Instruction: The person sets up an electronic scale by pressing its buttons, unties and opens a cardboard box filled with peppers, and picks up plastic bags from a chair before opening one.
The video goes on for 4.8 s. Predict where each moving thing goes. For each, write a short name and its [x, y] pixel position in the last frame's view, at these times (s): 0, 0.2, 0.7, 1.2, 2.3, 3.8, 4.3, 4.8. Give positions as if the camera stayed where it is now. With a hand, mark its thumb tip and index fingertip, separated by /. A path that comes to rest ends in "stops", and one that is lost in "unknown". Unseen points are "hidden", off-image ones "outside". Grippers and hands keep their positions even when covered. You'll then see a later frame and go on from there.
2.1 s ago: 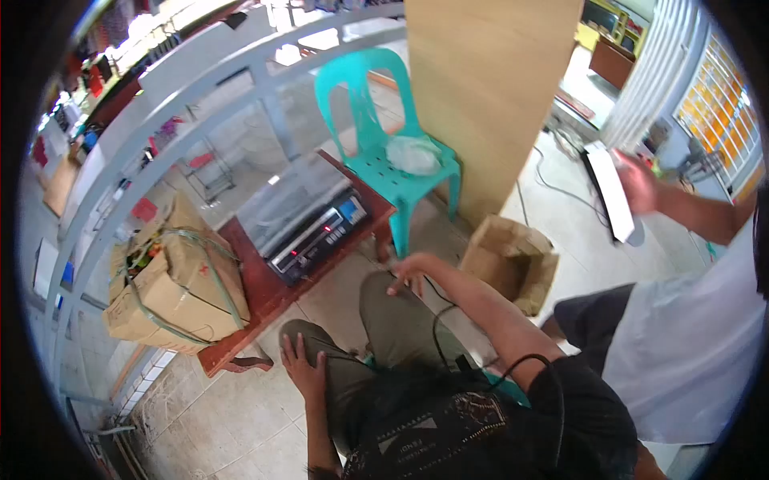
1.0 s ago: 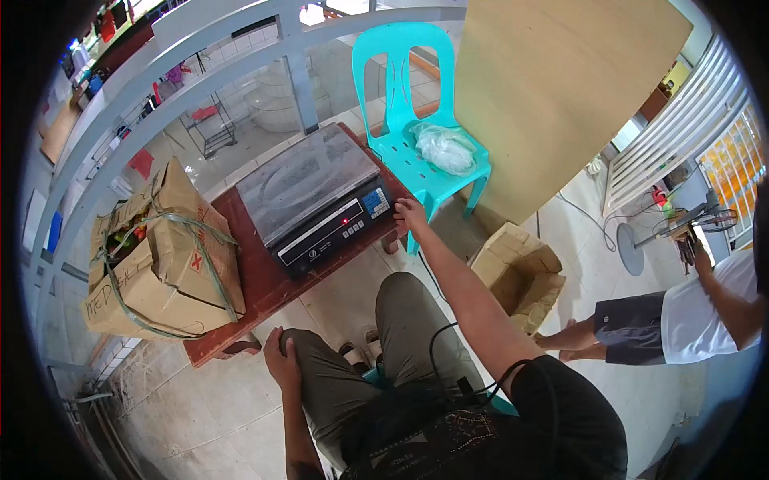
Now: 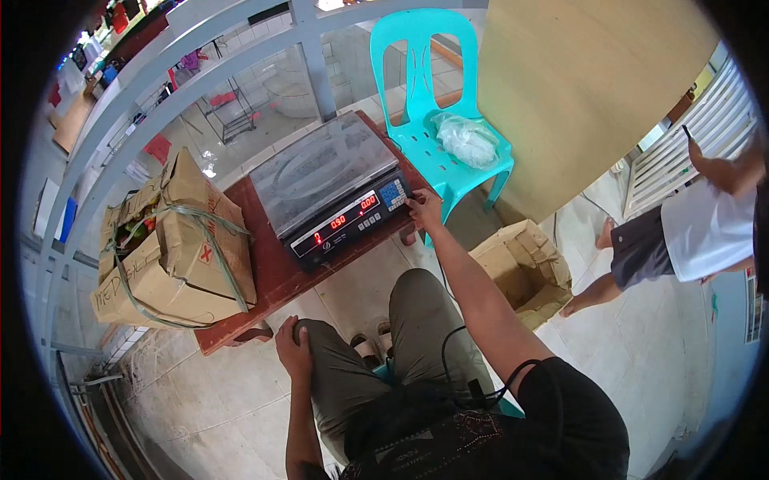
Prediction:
right hand: [404, 200]/[411, 193] [406, 201]/[410, 193] [416, 209]/[418, 192] [413, 235]/[408, 207] [407, 232]/[400, 200] [407, 233]/[399, 199] [402, 228]/[391, 198] [406, 228]/[398, 201]

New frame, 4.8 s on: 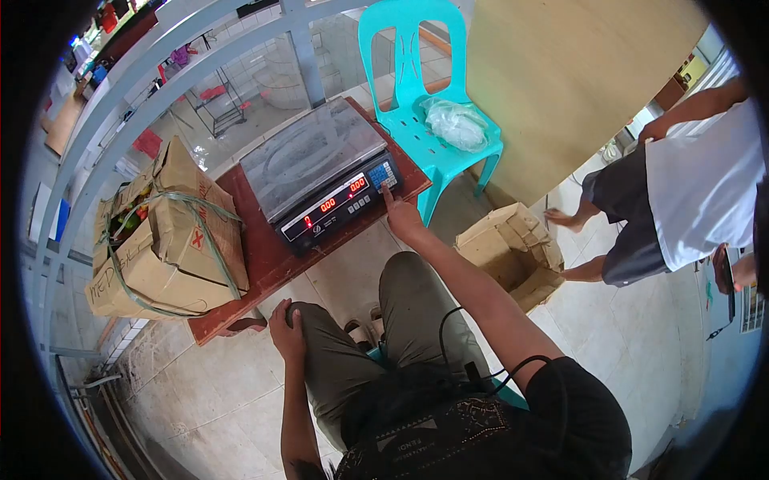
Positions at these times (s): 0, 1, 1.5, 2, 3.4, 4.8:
right hand: [395, 210]/[387, 183] [398, 221]/[395, 189] [411, 250]/[397, 243] [377, 253]/[364, 217] [380, 267]/[364, 228] [408, 276]/[393, 254]

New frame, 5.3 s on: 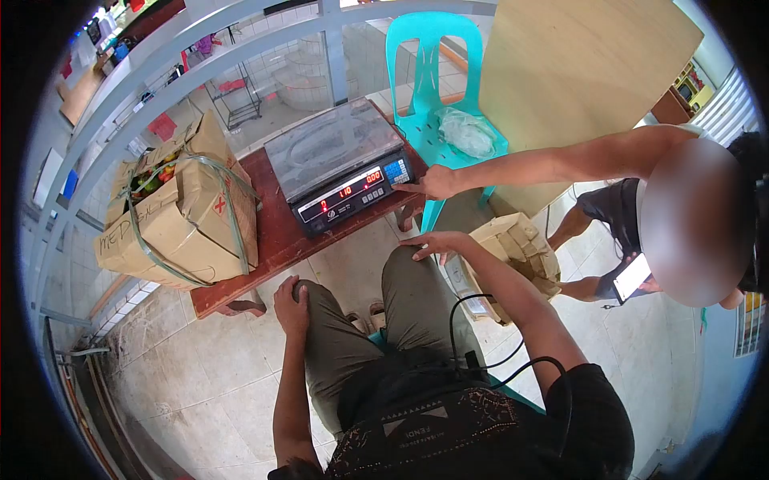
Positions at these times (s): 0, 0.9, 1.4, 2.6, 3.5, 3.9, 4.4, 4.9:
left hand: [303, 288]/[294, 276] [304, 289]/[296, 277] [305, 289]/[296, 277] [304, 289]/[297, 277] [304, 288]/[296, 277] [291, 285]/[288, 276] [276, 288]/[280, 284] [316, 377]/[318, 378]
right hand: [414, 262]/[400, 242] [415, 261]/[400, 242] [415, 262]/[400, 243] [390, 252]/[374, 229] [386, 244]/[372, 211] [484, 314]/[485, 318] [470, 370]/[471, 361] [461, 346]/[464, 352]

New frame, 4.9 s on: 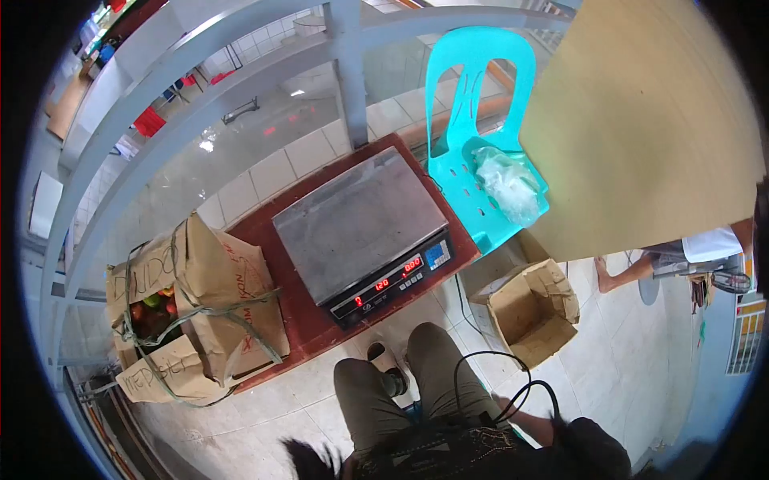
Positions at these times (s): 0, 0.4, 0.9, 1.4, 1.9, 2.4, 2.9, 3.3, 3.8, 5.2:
green plastic twine: [174, 322] [174, 322] [174, 322] [174, 322] [147, 316] [157, 354] [151, 360] [155, 383] [145, 373] [144, 370]
left hand: [357, 435]/[358, 433] [369, 433]/[371, 433] [392, 421]/[393, 422] [307, 415]/[306, 413] [135, 329]/[118, 329] [135, 355]/[136, 356] [142, 379]/[150, 373] [155, 408]/[158, 409] [143, 393]/[143, 390] [137, 412]/[144, 407]
right hand: [486, 397]/[487, 398] [478, 359]/[477, 360] [480, 342]/[478, 344] [484, 332]/[480, 336] [491, 338]/[487, 340] [526, 274]/[525, 277] [404, 280]/[406, 268] [184, 364]/[182, 357] [155, 362]/[142, 361] [132, 344]/[126, 333]

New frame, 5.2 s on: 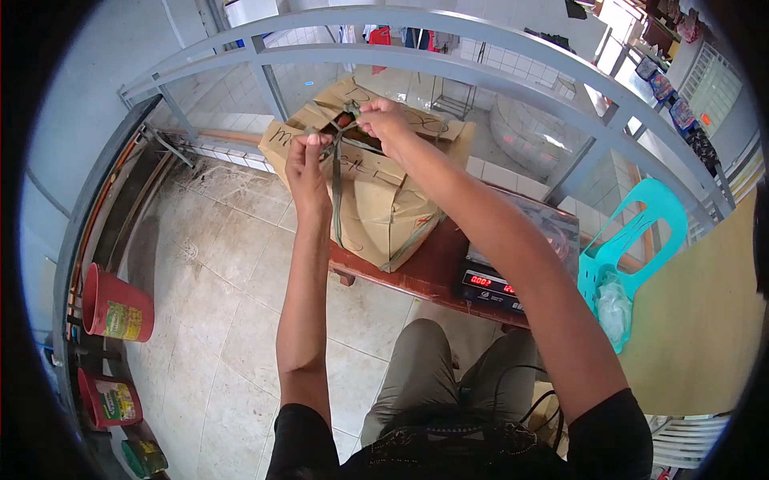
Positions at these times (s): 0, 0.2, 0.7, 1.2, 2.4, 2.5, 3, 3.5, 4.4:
green plastic twine: [338, 138] [338, 151] [365, 135] [373, 135] [349, 136] [350, 134] [350, 139] stops
left hand: [314, 135]/[322, 143] [312, 149]/[322, 159] [364, 145]/[359, 129] [371, 141]/[367, 132] [344, 134]/[347, 134] [343, 132]/[347, 134] [341, 146]/[335, 139] [343, 146]/[346, 148] [347, 142]/[345, 141]
right hand: [355, 118]/[359, 110] [355, 131]/[356, 124] [386, 116]/[381, 110] [421, 109]/[408, 111] [385, 117]/[391, 114] [369, 132]/[370, 124] [351, 140]/[353, 138] [357, 136]/[357, 130] [359, 138]/[364, 134]

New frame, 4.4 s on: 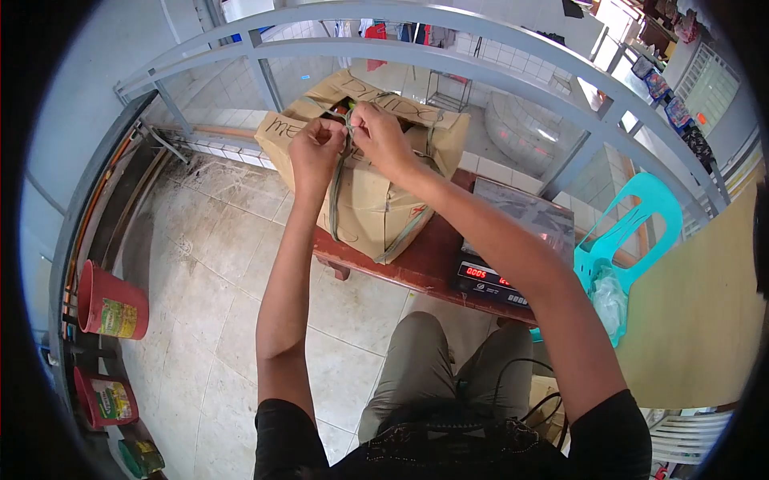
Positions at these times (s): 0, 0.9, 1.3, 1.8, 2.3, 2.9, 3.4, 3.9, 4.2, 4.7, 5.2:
green plastic twine: [347, 130] [339, 125] [344, 122] [355, 125] [360, 125] [353, 129] [406, 128] [409, 174] [432, 195] [448, 212] [447, 216]
left hand: [343, 129]/[341, 130] [340, 127]/[333, 121] [321, 133]/[313, 127] [336, 126]/[341, 125] [323, 128]/[330, 123] [253, 107]/[263, 113] [266, 202]/[255, 188] [400, 192]/[397, 185] [414, 205]/[416, 198] [377, 158]/[374, 154] [320, 113]/[309, 122]
right hand: [355, 126]/[361, 121] [355, 130]/[352, 123] [362, 116]/[366, 106] [365, 107]/[363, 97] [422, 124]/[422, 123] [449, 102]/[442, 111] [473, 127]/[471, 122] [402, 144]/[404, 140] [464, 144]/[465, 142] [453, 157]/[454, 159] [492, 134]/[500, 129]

